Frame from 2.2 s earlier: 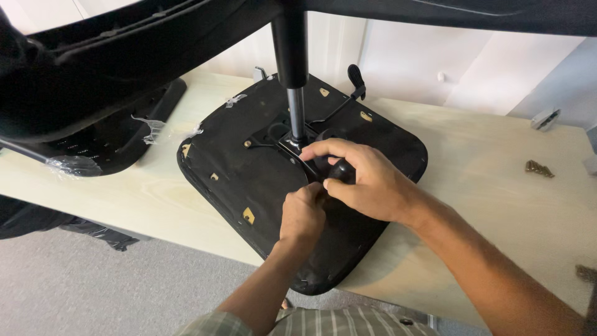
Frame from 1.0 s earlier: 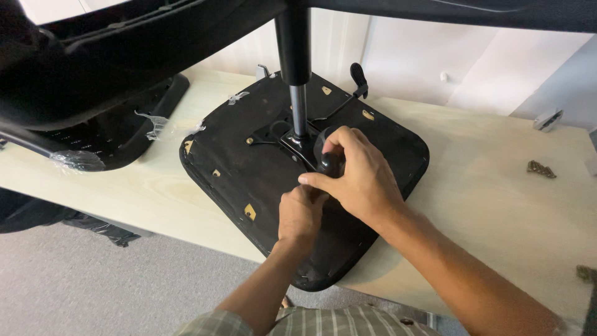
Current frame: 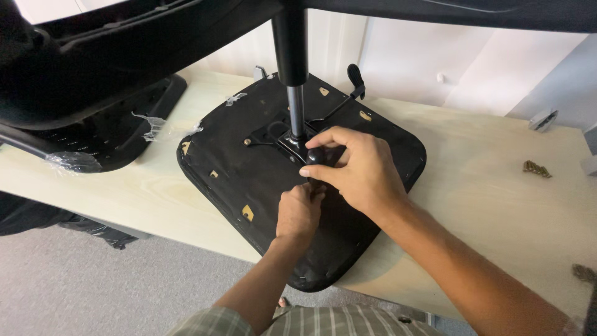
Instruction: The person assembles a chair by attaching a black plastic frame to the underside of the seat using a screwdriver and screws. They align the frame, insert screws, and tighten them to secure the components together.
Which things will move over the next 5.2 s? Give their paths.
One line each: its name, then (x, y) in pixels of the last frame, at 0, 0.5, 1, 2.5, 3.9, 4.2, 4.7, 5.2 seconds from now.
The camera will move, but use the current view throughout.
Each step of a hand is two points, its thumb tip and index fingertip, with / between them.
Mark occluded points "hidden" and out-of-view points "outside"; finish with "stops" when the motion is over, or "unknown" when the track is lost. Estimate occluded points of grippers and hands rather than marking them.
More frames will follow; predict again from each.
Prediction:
black-handled screwdriver: (316, 160) (316, 162) (325, 157) (318, 162) (320, 148) (307, 163) (308, 168) (317, 160)
left hand: (322, 192)/(321, 187) (321, 192)/(320, 190) (322, 194)/(319, 189) (319, 194)/(318, 192) (318, 198)/(315, 188) (318, 195)/(313, 194) (312, 196)/(310, 196) (316, 199)/(315, 191)
right hand: (308, 173)/(314, 148) (301, 174)/(314, 134) (305, 163)/(339, 149) (293, 172)/(314, 148) (307, 156)/(319, 137) (292, 177)/(299, 157) (290, 174)/(310, 161) (305, 170)/(301, 146)

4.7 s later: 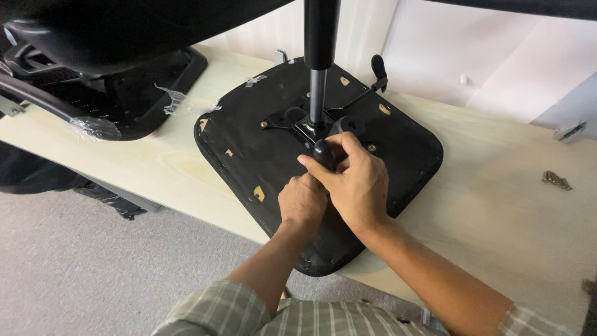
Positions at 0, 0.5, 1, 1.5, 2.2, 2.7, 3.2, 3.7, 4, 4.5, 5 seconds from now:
black-handled screwdriver: (324, 155) (334, 148) (331, 147) (341, 143) (333, 148) (335, 160) (343, 139) (324, 140) (324, 142) (333, 152) (367, 124)
left hand: (321, 185)/(319, 185) (325, 188)/(325, 180) (327, 189)/(324, 182) (332, 189)/(328, 178) (331, 184)/(327, 181) (330, 188)/(324, 190) (332, 185)/(333, 178) (332, 188)/(328, 183) (328, 182)/(328, 180) (328, 184)/(330, 179) (328, 188)/(324, 165)
right hand: (304, 159)/(327, 148) (320, 156)/(319, 131) (313, 149)/(322, 133) (319, 143)/(350, 143) (318, 156)/(324, 143) (315, 161)/(327, 152) (315, 150)/(340, 137) (314, 149)/(329, 125) (313, 153)/(320, 124) (313, 150)/(340, 148) (355, 111)/(380, 119)

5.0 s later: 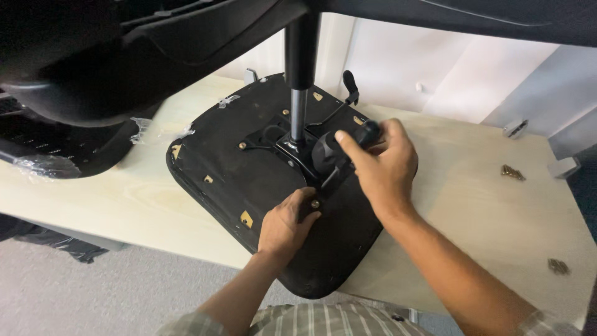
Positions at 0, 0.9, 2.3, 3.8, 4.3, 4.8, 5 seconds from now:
black-handled screwdriver: (354, 147) (429, 281) (346, 246) (353, 252) (355, 253) (353, 251) (348, 250)
left hand: (319, 212)/(312, 189) (320, 205)/(310, 206) (330, 295)/(310, 243) (320, 296)/(309, 247) (313, 301)/(311, 248) (314, 297)/(310, 248) (319, 294)/(308, 249)
right hand: (341, 135)/(367, 141) (470, 240)/(457, 251) (336, 256)/(343, 227) stops

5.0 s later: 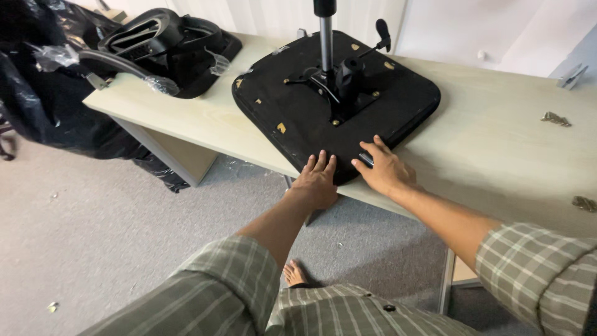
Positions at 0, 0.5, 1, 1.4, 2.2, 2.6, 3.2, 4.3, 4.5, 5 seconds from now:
black-handled screwdriver: (366, 161) (345, 161) (323, 213) (295, 232) outside outside outside (200, 206) (239, 180) (379, 201)
black chair seat with gas lift and base: (333, 100) (333, 100) (333, 100) (333, 100) (333, 100) (333, 100) (333, 100) (333, 100) (333, 100) (355, 112)
left hand: (336, 187)/(332, 155) (332, 193)/(333, 161) (294, 137)/(312, 151) (296, 149)/(312, 154) (307, 285)/(322, 266) outside/(261, 315) (195, 293)/(222, 275) (198, 145)/(215, 151) (231, 125)/(245, 131) (281, 77)/(264, 66)
right hand: (357, 164)/(365, 144) (341, 168)/(358, 149) (302, 150)/(307, 144) (284, 172)/(291, 167) (293, 311)/(294, 299) outside (195, 320)/(202, 309) (189, 163)/(192, 166) (218, 141)/(224, 142) (354, 165)/(408, 185)

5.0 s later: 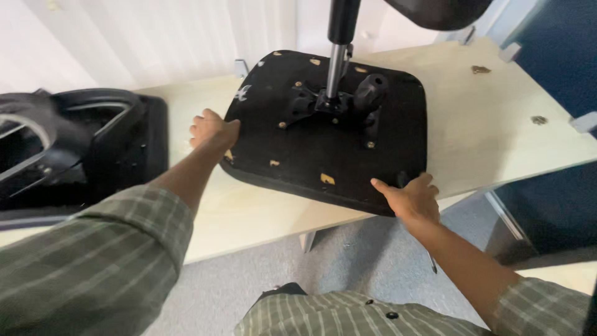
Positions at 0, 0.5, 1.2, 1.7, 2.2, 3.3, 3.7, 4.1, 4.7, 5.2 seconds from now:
black-handled screwdriver: (413, 205) (430, 203) (450, 177) (449, 184) (449, 181) (450, 182) (454, 182) (449, 181) (362, 196) (304, 226)
left hand: (239, 122)/(209, 116) (256, 134)/(224, 140) (257, 166)/(220, 183) (243, 171)/(223, 182) (250, 215)/(224, 215) (320, 222)/(289, 201) outside unknown
right hand: (372, 182)/(426, 179) (390, 182)/(412, 179) (405, 165)/(423, 157) (405, 167)/(431, 152) (404, 166)/(426, 168) (410, 168)/(426, 165) (411, 165)/(430, 165) (408, 169)/(441, 159) (342, 193)/(340, 183) (284, 220)/(277, 193)

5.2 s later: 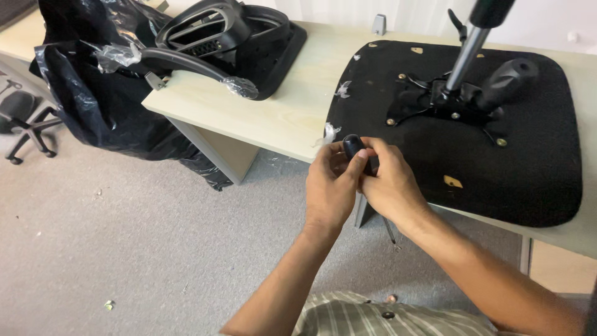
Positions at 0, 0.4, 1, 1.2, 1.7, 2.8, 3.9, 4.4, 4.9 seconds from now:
black-handled screwdriver: (368, 177) (260, 151) (175, 82) (167, 54) (207, 21) outside (174, 24) (183, 135) (193, 161)
black plastic loop armrest: (202, 28) (202, 28) (202, 28) (202, 28) (194, 20) outside outside outside (212, 34)
left hand: (365, 151)/(352, 147) (246, 120)/(248, 122) (155, 58)/(170, 63) (144, 32)/(158, 35) (174, 19)/(174, 12) outside outside outside outside/(81, 1)
right hand: (352, 165)/(357, 141) (249, 141)/(250, 133) (170, 79)/(176, 76) (158, 43)/(166, 52) (189, 14)/(200, 21) outside outside (214, 111)/(191, 108) (197, 117)/(192, 135)

